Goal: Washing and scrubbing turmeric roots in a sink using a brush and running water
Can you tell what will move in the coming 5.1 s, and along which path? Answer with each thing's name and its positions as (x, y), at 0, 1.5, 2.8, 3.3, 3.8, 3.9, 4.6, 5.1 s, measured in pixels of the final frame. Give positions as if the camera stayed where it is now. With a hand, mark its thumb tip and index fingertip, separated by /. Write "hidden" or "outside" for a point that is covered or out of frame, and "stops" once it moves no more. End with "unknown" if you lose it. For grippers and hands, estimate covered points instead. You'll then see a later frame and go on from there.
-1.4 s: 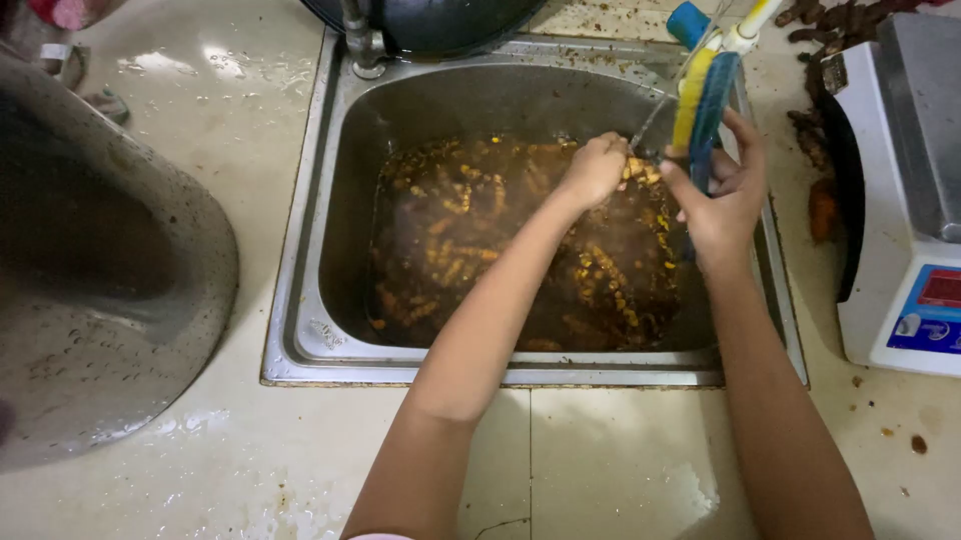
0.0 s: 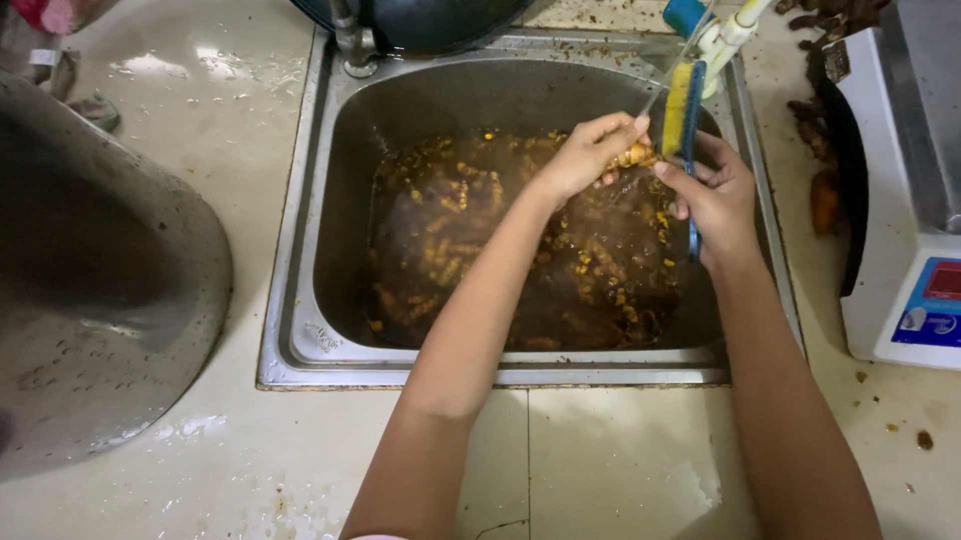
blue scrub brush with yellow bristles: (686, 143) (656, 138) (692, 132) (712, 145) (631, 278) (596, 247) stops
small handful of turmeric roots: (632, 156) (617, 177) (625, 167) (606, 139) (532, 139) (533, 140) (543, 140) (497, 157)
left hand: (646, 122)/(649, 137) (635, 144)/(641, 156) (644, 128)/(649, 147) (603, 110)/(617, 105) (503, 121)/(519, 123) (505, 120)/(521, 123) (521, 115)/(532, 123) (509, 139)/(510, 146)
right hand: (661, 162)/(686, 137) (650, 169)/(677, 129) (668, 154)/(691, 131) (658, 170)/(658, 158) (573, 217)/(565, 232) (550, 223)/(554, 234) (663, 46)/(645, 67) (484, 209)/(508, 166)

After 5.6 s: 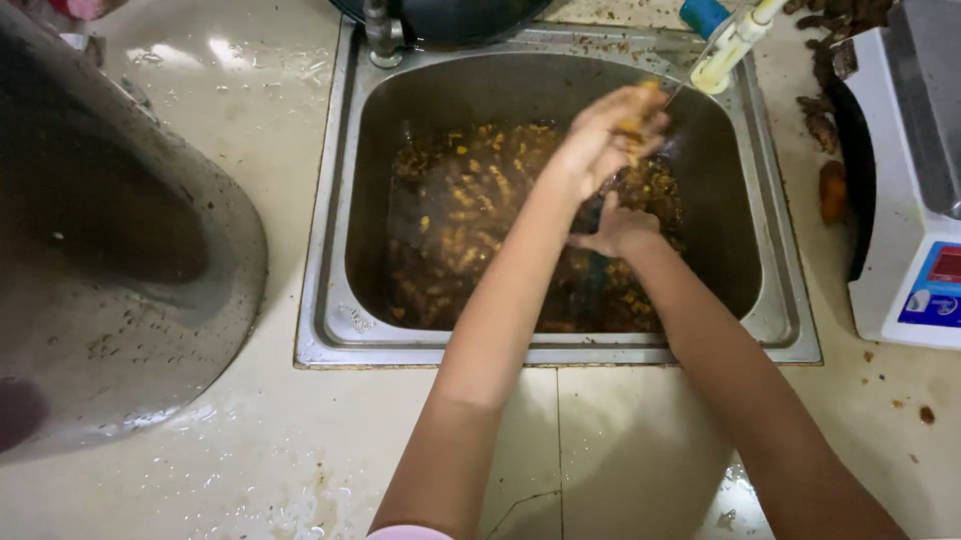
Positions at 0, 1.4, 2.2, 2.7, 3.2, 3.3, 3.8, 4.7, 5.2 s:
blue scrub brush with yellow bristles: (601, 225) (671, 155) (694, 179) (655, 189) (638, 190) (636, 184) (652, 145) (608, 154) (604, 161)
small handful of turmeric roots: (638, 123) (614, 144) hidden hidden hidden hidden hidden hidden hidden
left hand: (643, 98)/(637, 87) (615, 120)/(635, 126) (623, 188)/(610, 187) (523, 150)/(480, 149) (470, 144)/(458, 144) (462, 147)/(454, 145) (530, 278)/(520, 208) (551, 283)/(549, 283) (539, 258)/(518, 186)
right hand: (571, 237)/(613, 195) (690, 106)/(642, 83) (752, 112)/(722, 113) (664, 100)/(608, 140) (635, 104)/(591, 148) (637, 105)/(590, 144) (662, 114)/(658, 106) (607, 131)/(602, 128) (608, 137)/(599, 143)

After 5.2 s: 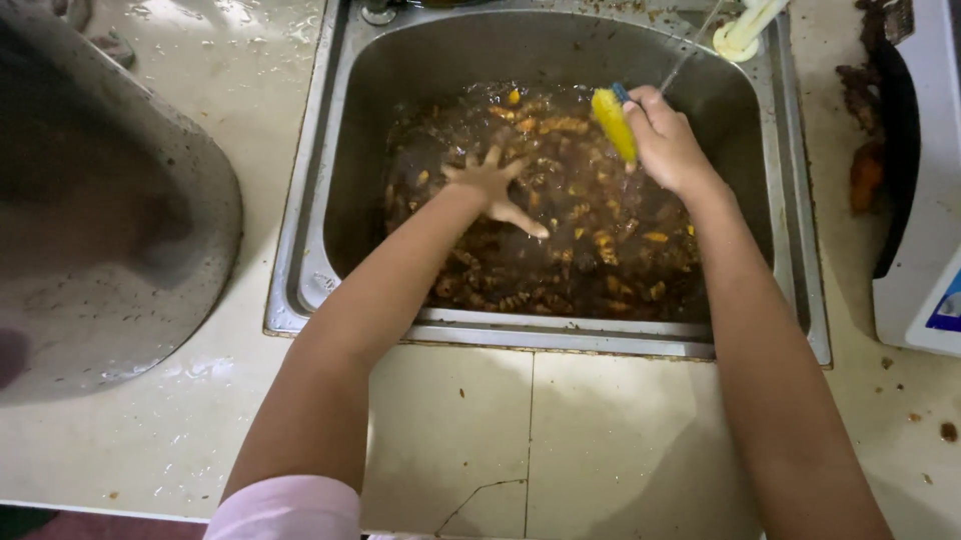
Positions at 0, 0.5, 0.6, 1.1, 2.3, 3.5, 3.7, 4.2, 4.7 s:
blue scrub brush with yellow bristles: (620, 129) (622, 138) (644, 139) (656, 132) (672, 170) (662, 100) (651, 123) (639, 137) (739, 72)
handful of knobby turmeric roots: hidden hidden (577, 197) (590, 113) (581, 114) (618, 104) (603, 98) (594, 79) (635, 100)
left hand: (547, 231)/(532, 156) (556, 255)/(567, 210) (577, 221)/(580, 195) (556, 68)/(584, 68) (605, 106)/(585, 77) (642, 105)/(630, 102) (631, 95)/(618, 95) (619, 87)/(611, 87) (646, 105)/(643, 96)
right hand: (628, 104)/(619, 111) (626, 117)/(617, 120) (638, 104)/(633, 105) (642, 129)/(648, 79) (665, 182)/(686, 154) (640, 119)/(669, 56) (632, 153)/(652, 99) (635, 157)/(647, 110) (724, 61)/(762, 23)

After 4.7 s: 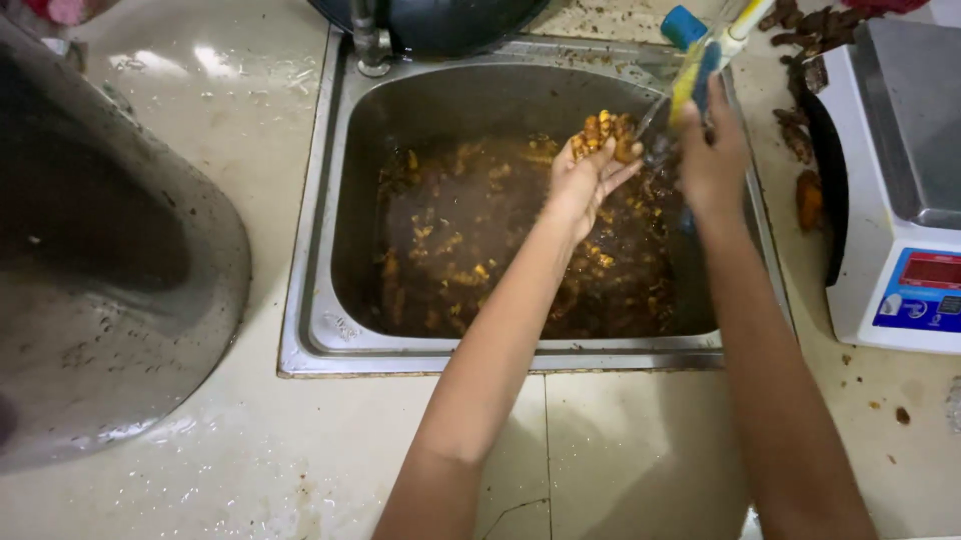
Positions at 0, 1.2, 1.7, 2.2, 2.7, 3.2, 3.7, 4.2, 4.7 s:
blue scrub brush with yellow bristles: (695, 112) (645, 157) (625, 168) (628, 183) (604, 182) (636, 142) (652, 193) (607, 136) (657, 140)
handful of knobby turmeric roots: (605, 137) (601, 153) (582, 143) (577, 160) (569, 142) (592, 141) (584, 133) hidden hidden
left hand: (615, 141)/(612, 132) (622, 148)/(615, 153) (606, 137)/(596, 142) (601, 170)/(598, 159) (592, 144)/(589, 138) (605, 135)/(600, 133) (579, 111)/(597, 108) (585, 108)/(591, 106) (627, 103)/(640, 122)
right hand: (683, 105)/(710, 73) (642, 164)/(656, 124) (628, 179)/(638, 142) (627, 194)/(639, 157) (610, 187)/(621, 148) (631, 152)/(642, 117) (654, 196)/(663, 164) (597, 150)/(611, 103) (659, 146)/(669, 112)

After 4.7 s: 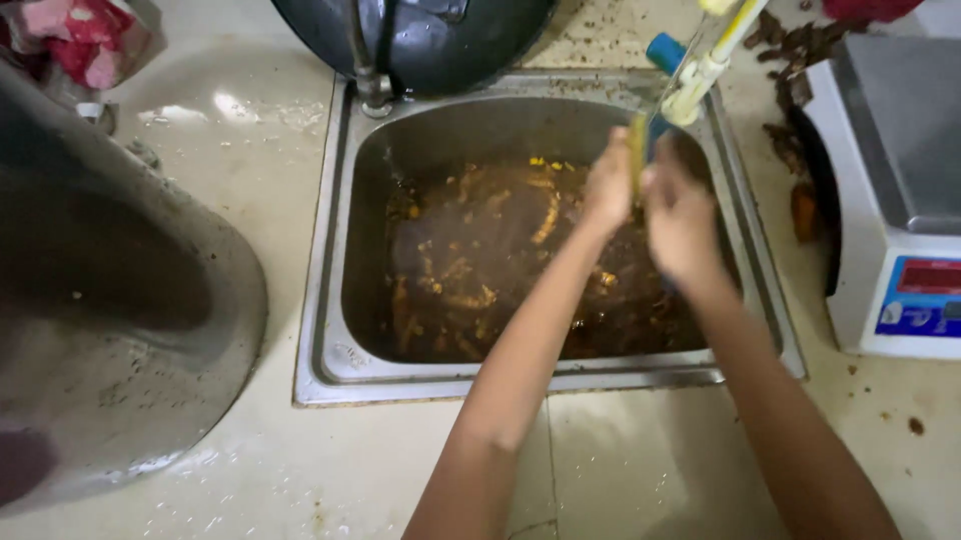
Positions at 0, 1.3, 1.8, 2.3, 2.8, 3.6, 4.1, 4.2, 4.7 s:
blue scrub brush with yellow bristles: (650, 165) (690, 220) (652, 183) (657, 153) (622, 162) (664, 204) (618, 198) (626, 199) (694, 173)
handful of knobby turmeric roots: hidden (604, 170) (611, 170) (579, 171) (598, 169) (600, 177) (588, 168) (591, 157) (622, 186)
left hand: (619, 131)/(635, 147) (609, 142)/(616, 149) (593, 119)/(616, 125) (568, 132)/(582, 130) (587, 131)/(604, 133) (580, 141)/(596, 145) (589, 140)/(605, 140) (589, 134)/(602, 133) (632, 148)/(623, 147)
right hand: (652, 171)/(660, 138) (698, 210)/(696, 190) (605, 194)/(676, 149) (640, 173)/(677, 138) (617, 173)/(628, 134) (664, 217)/(666, 179) (623, 210)/(622, 169) (635, 215)/(632, 173) (698, 178)/(713, 151)

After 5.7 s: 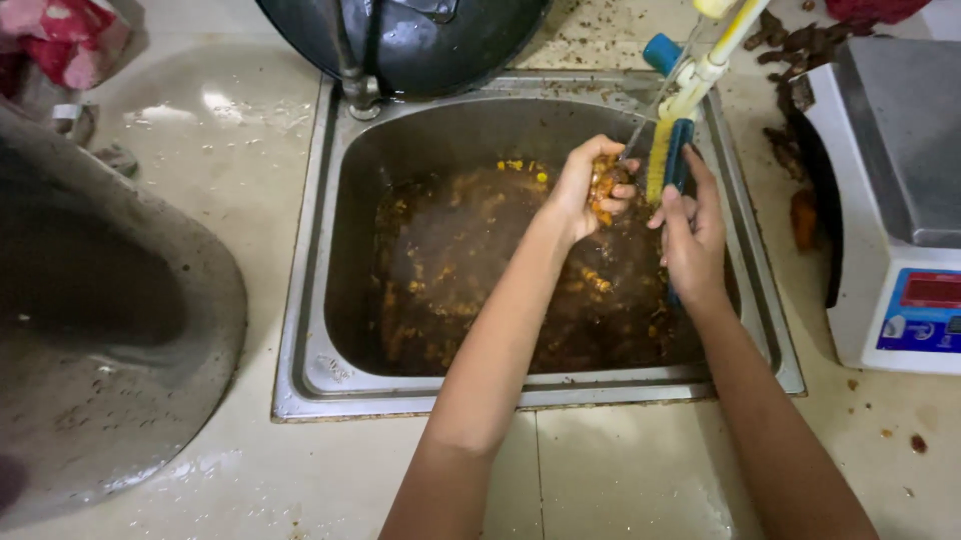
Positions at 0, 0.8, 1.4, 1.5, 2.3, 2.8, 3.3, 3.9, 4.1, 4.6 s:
blue scrub brush with yellow bristles: (670, 180) (658, 184) (669, 178) (673, 178) (670, 188) (666, 179) (634, 188) (612, 204) (676, 168) (608, 180)
handful of knobby turmeric roots: (607, 187) (608, 182) (611, 180) (610, 176) (608, 191) (607, 188) (590, 201) (579, 194) (602, 201) (594, 221)
left hand: (624, 148)/(632, 162) (608, 131)/(623, 158) (615, 126)/(630, 149) (611, 122)/(631, 146) (624, 133)/(638, 161) (611, 127)/(625, 162) (607, 140)/(610, 176) (600, 144)/(606, 168) (617, 154)/(624, 168) (590, 149)/(606, 166)
right hand: (676, 187)/(688, 153) (666, 197)/(678, 160) (676, 195)/(688, 159) (678, 196)/(690, 160) (679, 192)/(692, 158) (673, 195)/(688, 158) (625, 212)/(634, 171) (612, 232)/(611, 194) (663, 195)/(679, 155) (611, 212)/(615, 171)

